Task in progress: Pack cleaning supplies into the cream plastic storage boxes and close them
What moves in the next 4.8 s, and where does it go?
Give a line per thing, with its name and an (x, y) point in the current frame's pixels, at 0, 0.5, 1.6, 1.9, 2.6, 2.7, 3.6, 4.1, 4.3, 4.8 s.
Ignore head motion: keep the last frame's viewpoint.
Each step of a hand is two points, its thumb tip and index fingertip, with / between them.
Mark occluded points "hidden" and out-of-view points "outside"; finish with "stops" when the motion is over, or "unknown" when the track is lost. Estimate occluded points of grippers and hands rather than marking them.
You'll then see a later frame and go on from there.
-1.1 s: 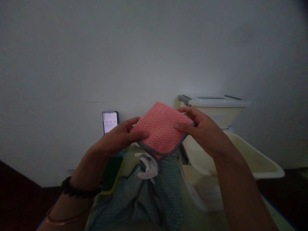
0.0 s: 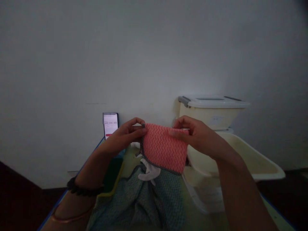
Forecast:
pink cloth with checkered trim: (165, 148) (162, 151) (152, 154) (157, 156) (146, 151) (146, 150) (159, 152) (148, 132) (147, 127) (151, 129)
left hand: (148, 131)/(145, 128) (148, 132)/(145, 129) (133, 147)/(128, 146) (137, 153)/(140, 150) (137, 142)/(141, 142) (137, 141)/(140, 141) (152, 149)/(154, 145) (140, 121)/(139, 119) (138, 116)/(138, 114) (142, 127)/(145, 122)
right hand: (170, 133)/(174, 132) (168, 139)/(174, 139) (162, 148)/(166, 150) (166, 145)/(169, 148) (165, 146)/(165, 148) (165, 144)/(166, 148) (160, 131)/(163, 128) (163, 131)/(160, 129) (160, 131)/(157, 124) (164, 127)/(161, 121)

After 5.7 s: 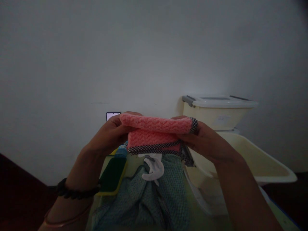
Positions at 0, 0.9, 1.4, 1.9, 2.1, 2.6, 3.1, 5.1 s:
pink cloth with checkered trim: (157, 132) (152, 137) (158, 135) (157, 133) (154, 126) (156, 148) (151, 135) (217, 131)
left hand: (140, 128)/(143, 123) (138, 130)/(131, 132) (147, 134)/(146, 119) (143, 121)/(136, 118) (139, 116)/(133, 108) (155, 148)/(156, 144) (155, 136)/(156, 124) unknown
right hand: (174, 134)/(168, 125) (177, 131)/(167, 141) (166, 141)/(166, 128) (163, 143)/(168, 141) (163, 137)/(167, 131) (161, 136)/(161, 132) (171, 120)/(168, 110) (222, 121)/(217, 120)

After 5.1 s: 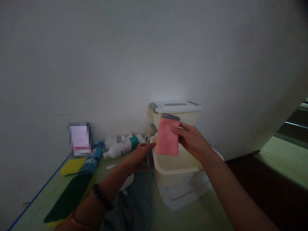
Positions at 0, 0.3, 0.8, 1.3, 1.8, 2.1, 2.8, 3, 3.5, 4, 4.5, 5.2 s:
pink cloth with checkered trim: (168, 135) (173, 134) (155, 153) (128, 179) (126, 180) (123, 185) (129, 182) (126, 182) (129, 180) (169, 162) stops
open cream plastic storage box: (182, 162) (185, 162) (146, 173) (133, 186) (134, 183) (139, 183) (143, 184) (143, 182) (147, 177) (188, 161) (188, 162) (194, 158)
crumpled white wipe: (126, 183) (126, 183) (126, 183) (126, 183) (126, 183) (126, 183) (126, 183) (126, 183) (126, 183) (126, 183) (126, 183) (120, 178)
right hand: (171, 127)/(169, 126) (176, 126)/(174, 125) (154, 141)/(153, 138) (125, 171)/(122, 170) (124, 170)/(126, 165) (121, 186)/(118, 179) (134, 181)/(126, 176) (129, 185)/(121, 178) (135, 192)/(123, 171) (176, 158)/(170, 154) (178, 153)/(176, 153) (125, 173)/(122, 169)

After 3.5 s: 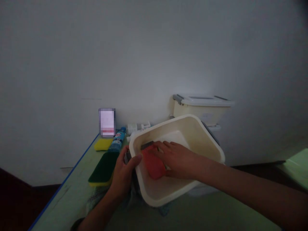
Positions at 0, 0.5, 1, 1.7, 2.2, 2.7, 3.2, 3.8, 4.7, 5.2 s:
pink cloth with checkered trim: (154, 162) (193, 152) stops
open cream plastic storage box: (175, 161) (214, 153) (210, 156) (215, 153) stops
crumpled white wipe: (156, 162) (156, 162) (156, 162) (149, 157) (147, 158) (147, 147) (149, 157) (152, 154) (152, 154) (149, 155)
left hand: (141, 153)/(137, 145) (186, 139)/(179, 137) (189, 136)/(184, 138) (144, 155)/(143, 160) (141, 162)/(143, 154) (140, 149)/(136, 145) (143, 162)/(148, 157) (144, 164)/(147, 155) (140, 137)/(138, 134) (133, 145)/(133, 138)
right hand: (161, 172)/(149, 152) (202, 149)/(194, 145) (202, 146)/(198, 145) (155, 154)/(151, 150) (152, 162)/(149, 156) (153, 157)/(153, 147) (153, 156)/(151, 155) (158, 153)/(156, 146) (156, 154)/(152, 147) (154, 155)/(151, 148)

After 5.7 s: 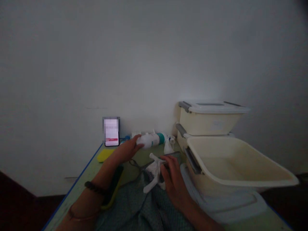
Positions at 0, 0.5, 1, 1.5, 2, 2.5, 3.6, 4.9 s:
crumpled white wipe: (155, 172) (150, 182) (150, 182) (150, 182) (150, 182) (150, 182) (150, 182) hidden
white bottle with teal label: (150, 141) (139, 143) (135, 146) (128, 136) (133, 155) (141, 161) (138, 169) (131, 176)
left hand: (143, 145)/(142, 138) (135, 128)/(135, 125) (123, 124)/(127, 129) (106, 110)/(115, 114) (131, 122)/(135, 127) (136, 128)/(136, 129) (144, 134)/(139, 136) (129, 125)/(128, 129)
right hand: (164, 168)/(161, 159) (135, 161)/(142, 143) (135, 162)/(144, 147) (140, 147)/(139, 138) (132, 176)/(129, 163) (149, 152)/(131, 171) (146, 163)/(128, 170) (123, 178)/(123, 170)

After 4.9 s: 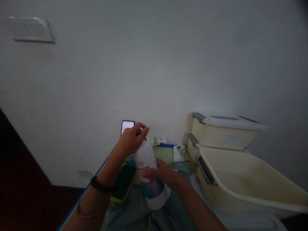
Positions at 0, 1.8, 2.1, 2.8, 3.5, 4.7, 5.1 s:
open cream plastic storage box: (248, 184) (202, 188) (187, 188) (189, 196) (186, 186) (184, 187) (187, 185)
white bottle with teal label: (150, 173) (249, 154) (205, 163) (177, 175) (174, 176) (175, 180) (180, 182)
left hand: (150, 129)/(148, 132) (162, 165)/(156, 151) (149, 162)/(146, 154) (151, 169)/(149, 158) (150, 167)/(148, 157) (148, 167)/(146, 157) (151, 170)/(149, 158)
right hand: (143, 174)/(141, 168) (239, 149)/(228, 150) (196, 173)/(194, 153) (179, 194)/(174, 170) (176, 194)/(174, 170) (185, 204)/(174, 173) (188, 196)/(182, 178)

